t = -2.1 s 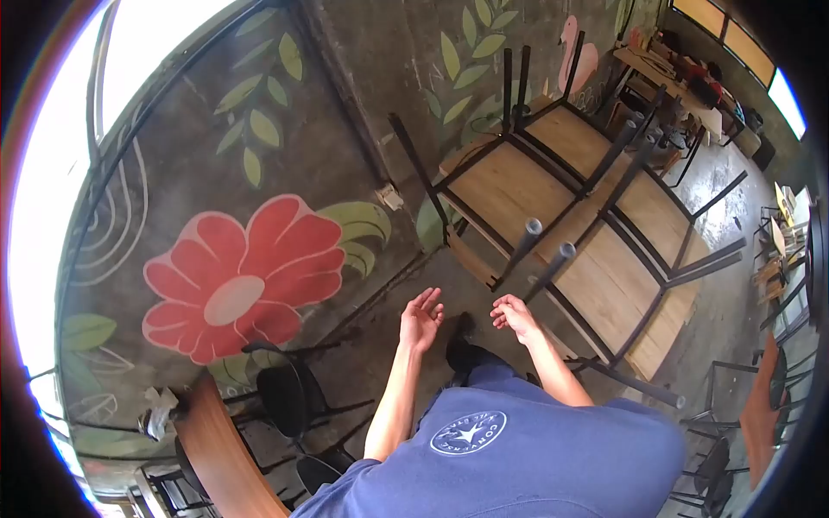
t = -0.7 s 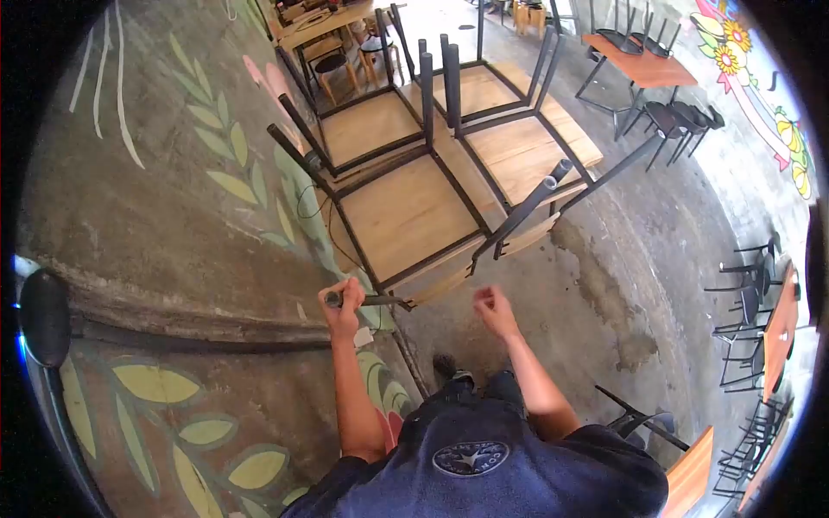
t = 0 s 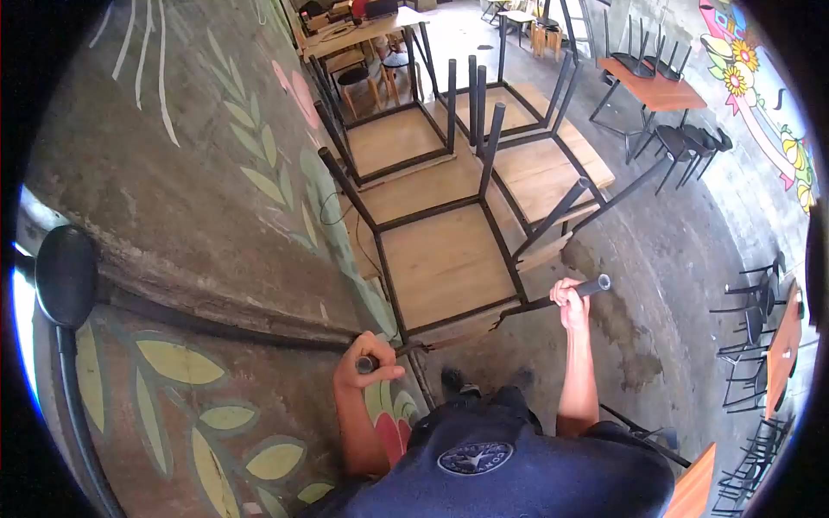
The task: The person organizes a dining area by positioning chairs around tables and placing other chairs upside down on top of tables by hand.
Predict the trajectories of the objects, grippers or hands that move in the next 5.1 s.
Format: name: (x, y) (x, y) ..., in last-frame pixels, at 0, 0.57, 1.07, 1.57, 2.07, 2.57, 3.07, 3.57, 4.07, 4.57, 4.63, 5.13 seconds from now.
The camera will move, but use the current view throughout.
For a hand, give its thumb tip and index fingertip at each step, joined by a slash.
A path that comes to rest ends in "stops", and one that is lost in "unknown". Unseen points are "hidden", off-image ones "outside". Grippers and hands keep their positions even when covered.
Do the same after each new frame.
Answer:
wooden chair with black metal frame: (447, 268) (487, 342) (556, 402) (587, 413) (614, 400) (632, 409) (627, 426) (631, 428) (628, 425) (625, 424) (625, 426) (622, 411)
left hand: (397, 366)/(377, 370) (420, 462)/(399, 462) outside outside (654, 473)/(639, 475) (640, 476)/(624, 471) (632, 482)/(623, 469) (639, 483)/(630, 474) (635, 483)/(627, 468) (626, 490)/(618, 476) (625, 497)/(618, 485) (607, 359)/(598, 366)
right hand: (563, 289)/(565, 295) (599, 350)/(602, 352) (635, 410)/(634, 412) (662, 433)/(659, 436) (607, 465)/(611, 433) (616, 446)/(620, 423) (631, 433)/(642, 420) (623, 444)/(632, 430) (603, 446)/(608, 433) (578, 449)/(580, 438) (571, 450)/(573, 439) (588, 458)/(592, 459)

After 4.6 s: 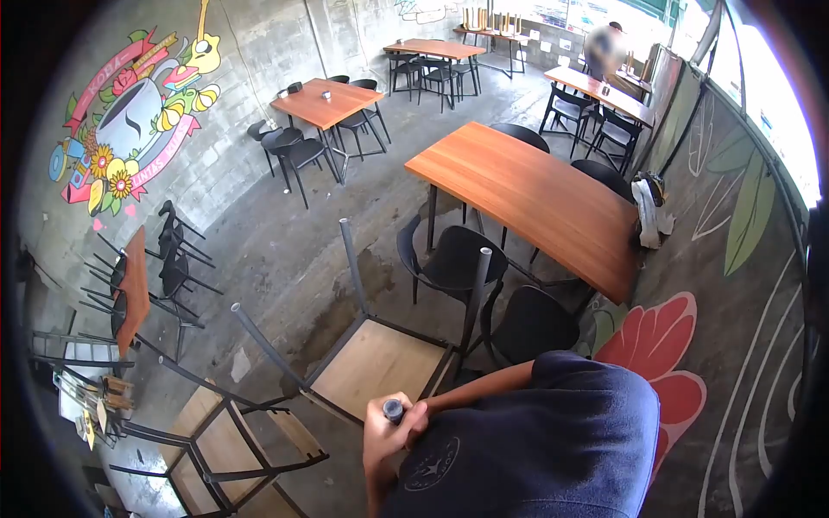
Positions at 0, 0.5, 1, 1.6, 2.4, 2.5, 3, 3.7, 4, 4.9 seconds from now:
wooden chair with black metal frame: (380, 370) (363, 383) (338, 388) (337, 404) (336, 431) (335, 430) (341, 441) (360, 509) outside outside
left hand: (419, 403)/(407, 422) (321, 436)/(333, 436) (423, 509)/(426, 500) outside outside outside (361, 482)/(374, 503) (357, 515)/outside outside outside
right hand: (409, 444)/(401, 442) (407, 434)/(411, 419) (373, 352)/(371, 355) (359, 325)/(359, 327) (333, 285)/(345, 290) (339, 290)/(347, 296) (341, 345)/(341, 343) (326, 480)/(335, 481) (325, 497)/(333, 499) (286, 494)/(293, 500)

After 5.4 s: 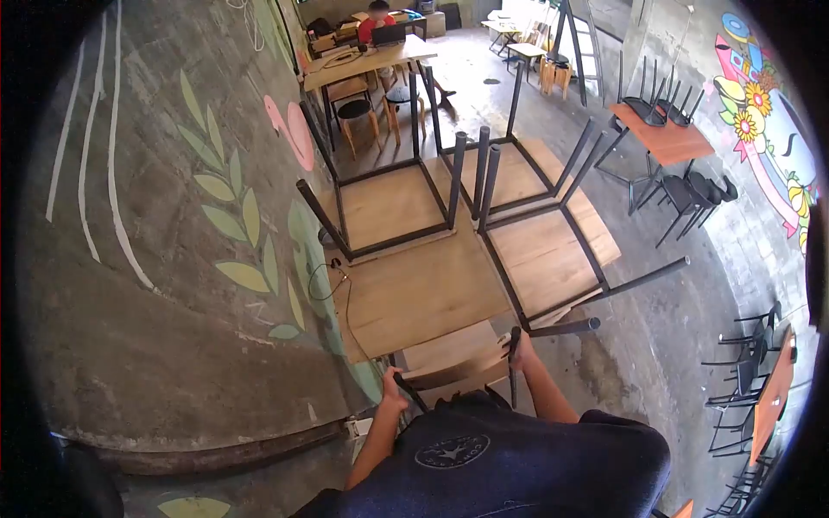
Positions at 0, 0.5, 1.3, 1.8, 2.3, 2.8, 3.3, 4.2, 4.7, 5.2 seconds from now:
wooden chair with black metal frame: (453, 360) (450, 356) (439, 339) (451, 344) (457, 347) stops
left hand: (400, 368)/(408, 371) (394, 375)/(396, 378) (392, 352)/(393, 346) (399, 346)/(404, 346) (478, 385)/(480, 376) (574, 367)/(568, 353) (604, 308)/(586, 308) (581, 331)/(577, 338) (580, 326)/(580, 329) (577, 329)/(574, 333)
right hand: (515, 329)/(502, 339) (510, 334)/(500, 335) (492, 313)/(481, 314) (502, 328)/(483, 331) (550, 429)/(537, 424) (612, 465)/(604, 457) (654, 467)/(650, 461) (614, 387)/(605, 385) (559, 368)/(557, 360) (525, 338)/(528, 322)

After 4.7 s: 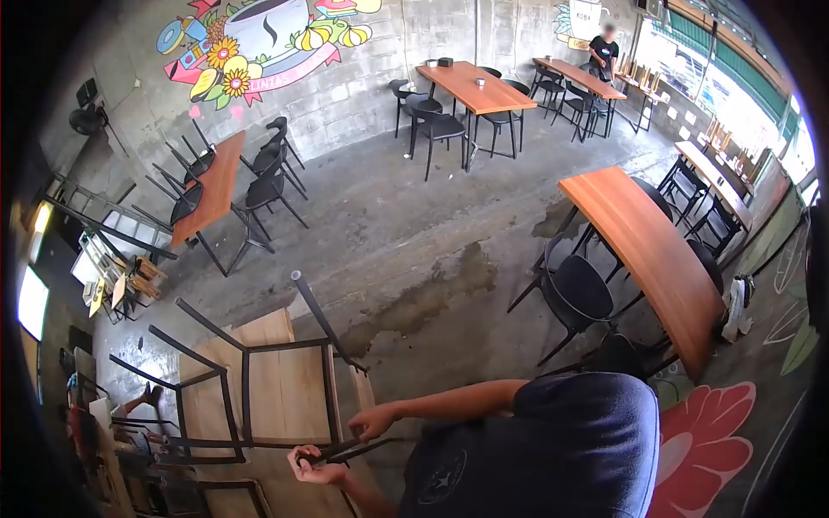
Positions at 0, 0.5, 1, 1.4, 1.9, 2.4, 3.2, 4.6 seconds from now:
wooden chair with black metal frame: (290, 395) (290, 394) (312, 398) (351, 394) (417, 367) (444, 356) (465, 332) (456, 342)
left hand: (297, 462)/(305, 451) (305, 455)/(312, 451) (329, 455)/(336, 466) (375, 461)/(374, 482) (461, 443)/(461, 427) (363, 446)/(362, 444) (283, 429)/(290, 415) (465, 405)/(399, 412)
right hand: (362, 441)/(357, 438) (330, 475)/(316, 469) (337, 475)/(324, 469) (379, 486)/(361, 481) (426, 454)/(421, 450) (470, 383)/(470, 386) (637, 341)/(629, 367) (461, 412)/(469, 391)

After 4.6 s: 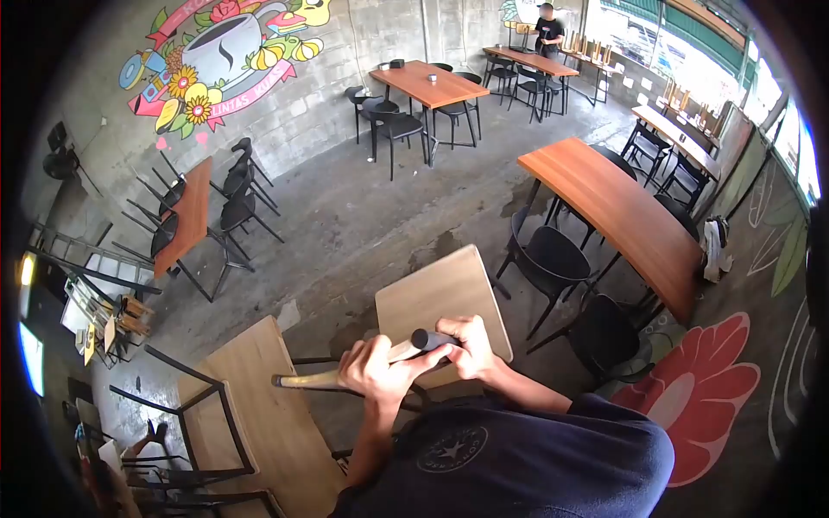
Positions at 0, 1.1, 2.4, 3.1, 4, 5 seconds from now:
wooden chair with black metal frame: (438, 317) (395, 339) (351, 390) (344, 385) (351, 388) (357, 389)
left hand: (442, 346)/(382, 363) (277, 363)/(292, 360) (320, 449)/(325, 448) (289, 444)/(299, 445) (299, 446)/(308, 440) (310, 443)/(317, 438)
right hand: (440, 355)/(447, 340) (379, 261)/(374, 254) (278, 338)/(279, 344) (238, 344)/(243, 350) (258, 348)/(262, 353) (276, 352)/(278, 355)

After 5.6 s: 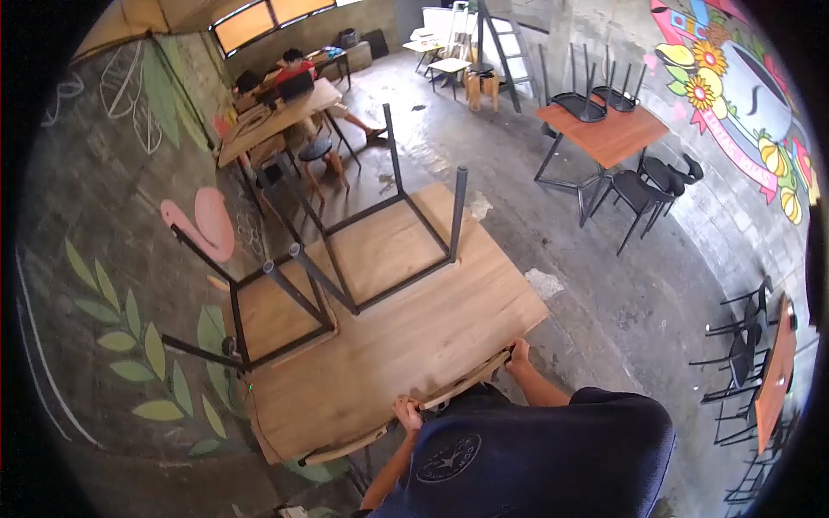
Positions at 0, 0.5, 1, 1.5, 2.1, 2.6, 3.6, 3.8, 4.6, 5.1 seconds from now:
wooden chair with black metal frame: (464, 383) (445, 377) (411, 395) (411, 395) (411, 395) (411, 395) hidden hidden hidden hidden
left hand: (411, 402)/(416, 402) (424, 416)/(422, 412) (640, 424)/(651, 412) unknown
right hand: (511, 342)/(513, 343) (514, 345)/(512, 348) (569, 436)/(566, 441) (648, 453)/(641, 454) (660, 407)/(656, 406) (687, 230)/(684, 230) (540, 94)/(538, 94) (534, 82)/(531, 83) (521, 57)/(519, 58) (541, 63)/(540, 65)

